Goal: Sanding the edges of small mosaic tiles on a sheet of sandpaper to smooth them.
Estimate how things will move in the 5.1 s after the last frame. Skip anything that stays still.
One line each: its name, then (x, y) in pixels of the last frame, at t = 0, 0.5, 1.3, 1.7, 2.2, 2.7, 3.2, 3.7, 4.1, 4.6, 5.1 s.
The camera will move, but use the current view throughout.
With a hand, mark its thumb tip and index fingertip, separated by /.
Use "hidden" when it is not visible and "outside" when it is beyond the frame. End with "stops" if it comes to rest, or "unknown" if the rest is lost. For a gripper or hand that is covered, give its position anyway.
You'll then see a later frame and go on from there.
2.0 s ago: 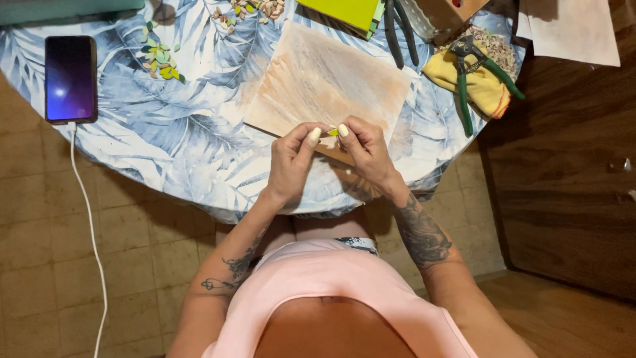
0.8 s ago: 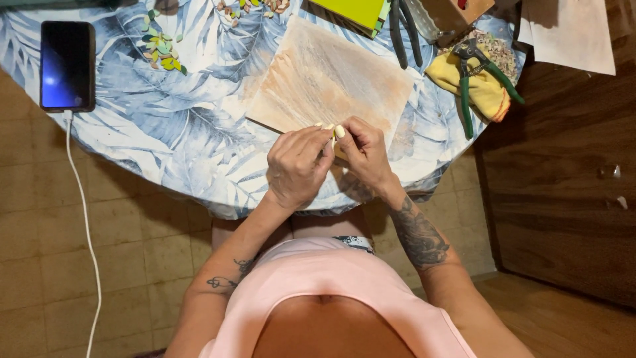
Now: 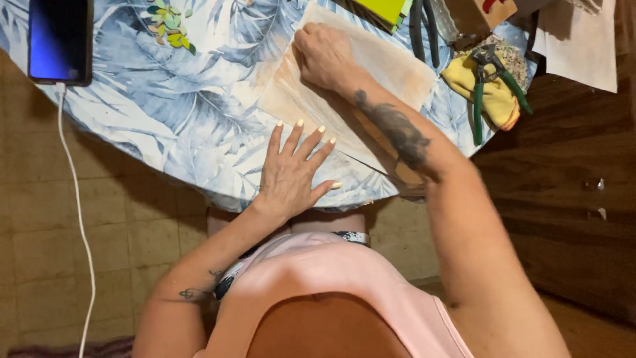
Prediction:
lime green leaf-shaped mosaic tile: hidden (372, 131) (352, 136) (351, 139) hidden hidden hidden hidden hidden hidden (358, 125)
left hand: (335, 182)/(332, 141) (340, 155)/(344, 124) (338, 133)/(343, 130) (350, 125)/(348, 139) (334, 162)/(334, 141) (334, 174)/(333, 140) (336, 176)/(332, 141) (337, 180)/(331, 144) (339, 160)/(344, 135) (366, 123)/(372, 122) (342, 112)/(365, 114)
right hand: (295, 44)/(306, 49) (378, 137)/(380, 136) (357, 136)/(361, 148) (356, 135)/(359, 152) (369, 147)/(374, 151) (293, 54)/(296, 50) (287, 77)/(293, 73) (291, 83)/(296, 74) (403, 133)/(407, 137) (365, 128)/(352, 131) (364, 129)/(351, 136)

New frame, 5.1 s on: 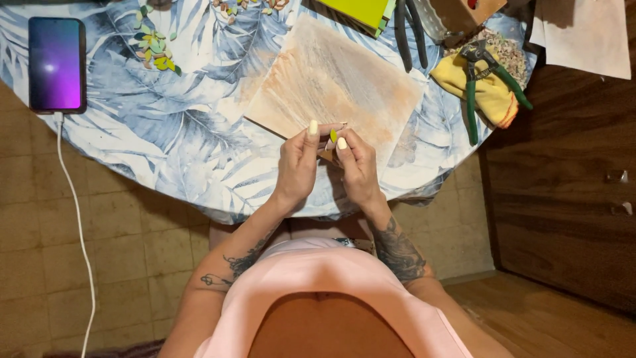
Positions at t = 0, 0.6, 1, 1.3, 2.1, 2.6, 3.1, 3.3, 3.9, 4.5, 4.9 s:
lime green leaf-shaped mosaic tile: (334, 135) (324, 150) (318, 160) (317, 159) hidden hidden (165, 23) stops
left hand: (313, 124)/(340, 123) (323, 140)/(332, 147) (298, 148)/(320, 149) (291, 148)/(320, 149) (258, 152)/(255, 126) (242, 142)/(251, 128) (233, 100)/(233, 79) (211, 16)/outside outside outside (325, 96)/(338, 84)
right hand: (340, 139)/(328, 146) (326, 152)/(320, 160) (322, 166)/(318, 172) (320, 175)/(316, 173) (282, 99)/(280, 98) (170, 25)/(176, 37) (270, 98)/(279, 98) (350, 108)/(355, 114) (406, 133)/(407, 146) (399, 130)/(400, 143) (356, 95)/(348, 111)

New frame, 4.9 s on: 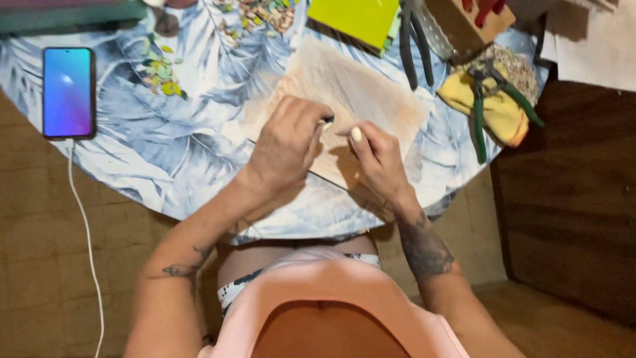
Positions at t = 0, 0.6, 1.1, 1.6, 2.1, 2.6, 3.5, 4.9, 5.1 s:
dark teal mosaic tile: (328, 119) (326, 158) (325, 158) (320, 160) hidden hidden hidden hidden hidden
left hand: (319, 125)/(332, 113) (322, 166)/(326, 150) (316, 165)/(326, 151) (313, 167)/(324, 148) (329, 217)/(326, 181) (333, 226)/(325, 181) (321, 198)/(314, 171) (329, 228)/(320, 185) (331, 228)/(320, 183)
right hand: (351, 123)/(344, 138) (330, 149)/(328, 163) (333, 147)/(329, 167) (327, 154)/(324, 172) (363, 178)/(367, 176) (272, 100)/(281, 100) (336, 155)/(340, 158) (331, 175)/(340, 174) (352, 188)/(360, 188)

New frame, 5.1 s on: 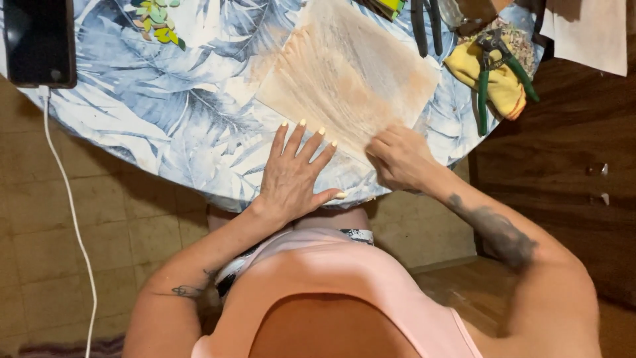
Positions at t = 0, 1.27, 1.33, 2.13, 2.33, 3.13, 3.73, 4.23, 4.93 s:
left hand: (343, 194)/(332, 147) (351, 146)/(354, 132) (352, 144)/(354, 132) (341, 189)/(331, 144) (342, 192)/(330, 145) (345, 196)/(331, 145) (341, 197)/(329, 145) (342, 197)/(328, 146) (344, 140)/(359, 117)
right hand: (363, 153)/(370, 154) (354, 134)/(355, 146) (355, 134)/(356, 145) (274, 62)/(285, 62) (351, 138)/(352, 136) (377, 147)/(383, 146) (362, 146)/(370, 144) (281, 87)/(288, 82) (355, 130)/(353, 139)

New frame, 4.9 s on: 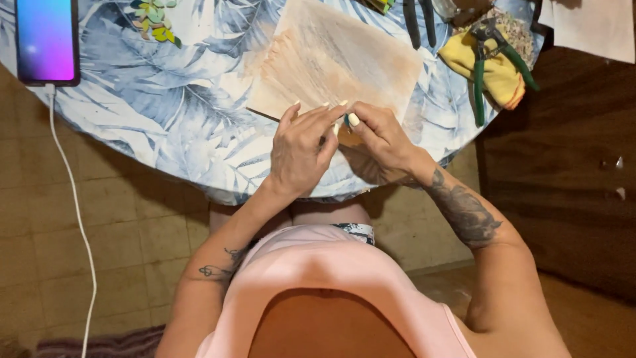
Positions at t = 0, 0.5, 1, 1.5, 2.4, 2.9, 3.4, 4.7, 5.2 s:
left hand: (335, 130)/(348, 107) (340, 132)/(343, 118) (331, 178)/(323, 138) (330, 186)/(318, 141) (335, 188)/(321, 138) (339, 160)/(327, 126) (353, 137)/(353, 123) (337, 189)/(325, 138) (337, 185)/(327, 139)
right hand: (345, 120)/(344, 130) (346, 122)/(350, 131) (284, 78)/(296, 91) (349, 136)/(357, 131) (274, 63)/(281, 73) (397, 124)/(399, 124) (357, 127)/(360, 137) (320, 116)/(326, 112) (386, 134)/(388, 131)

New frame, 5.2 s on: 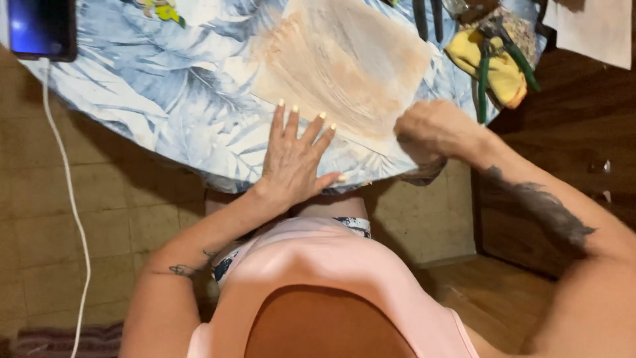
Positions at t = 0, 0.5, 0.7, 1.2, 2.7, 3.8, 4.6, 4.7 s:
left hand: (341, 177)/(332, 130) (358, 109)/(365, 113) (345, 112)/(363, 100) (351, 133)/(357, 123) (340, 174)/(332, 125) (341, 140)/(347, 106) (348, 135)/(352, 115) (348, 148)/(345, 117)
right hand: (390, 128)/(393, 124) (361, 120)/(350, 122) (365, 118)/(353, 123) (370, 112)/(358, 127) (320, 84)/(327, 98) (360, 113)/(360, 126) (349, 119)/(349, 129) (366, 125)/(366, 129)

